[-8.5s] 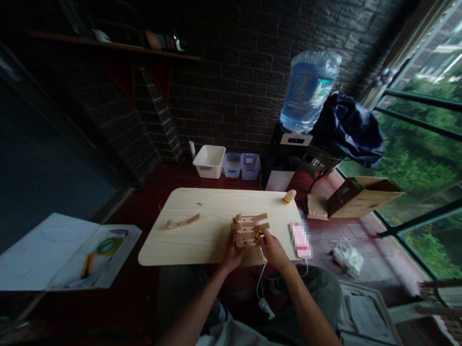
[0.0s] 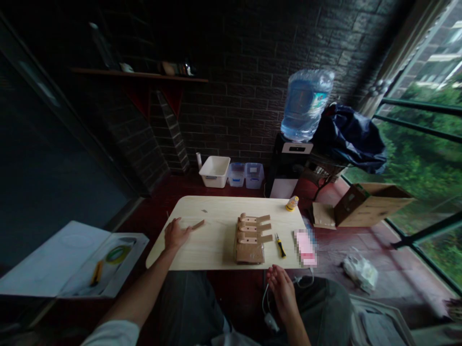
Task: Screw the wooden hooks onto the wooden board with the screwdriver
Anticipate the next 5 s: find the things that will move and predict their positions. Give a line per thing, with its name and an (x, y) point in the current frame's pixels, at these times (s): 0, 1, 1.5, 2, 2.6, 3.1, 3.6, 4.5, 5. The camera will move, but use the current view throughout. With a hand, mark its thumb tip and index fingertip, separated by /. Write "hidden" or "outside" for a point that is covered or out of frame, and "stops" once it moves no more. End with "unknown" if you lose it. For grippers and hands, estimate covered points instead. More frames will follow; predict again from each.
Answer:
loose wooden hook: (191, 229) (211, 232) (253, 257) (263, 257) (255, 261) (256, 264) (258, 267) (260, 272) (261, 270)
left hand: (190, 227)/(184, 219) (207, 244)/(204, 241) (243, 264)/(248, 268) (249, 263)/(245, 240) (242, 261)/(244, 258) (247, 270)/(247, 254) (246, 260)/(247, 264) (254, 276)/(256, 272) (256, 275)/(257, 271)

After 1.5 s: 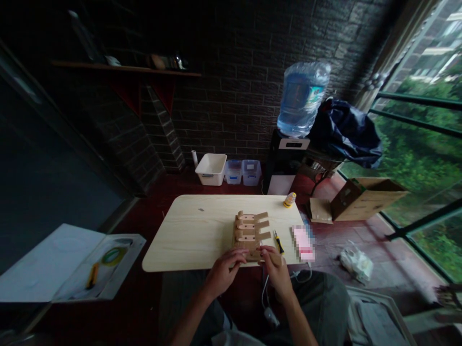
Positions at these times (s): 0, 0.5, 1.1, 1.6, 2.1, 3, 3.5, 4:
loose wooden hook: (251, 256) (261, 256) (253, 260) (253, 263) (256, 266) (258, 271) (259, 269) (261, 268)
left hand: (241, 263)/(246, 267) (246, 262)/(242, 239) (240, 260)/(241, 257) (245, 270)/(244, 253) (243, 260)/(245, 263) (252, 276)/(254, 272) (254, 275)/(255, 270) (257, 276)/(258, 262)
right hand: (263, 253)/(259, 249) (266, 261)/(263, 252) (262, 271)/(258, 260) (261, 277)/(257, 264) (261, 276)/(259, 266) (267, 275)/(266, 271) (268, 273)/(268, 269) (270, 272)/(270, 269)

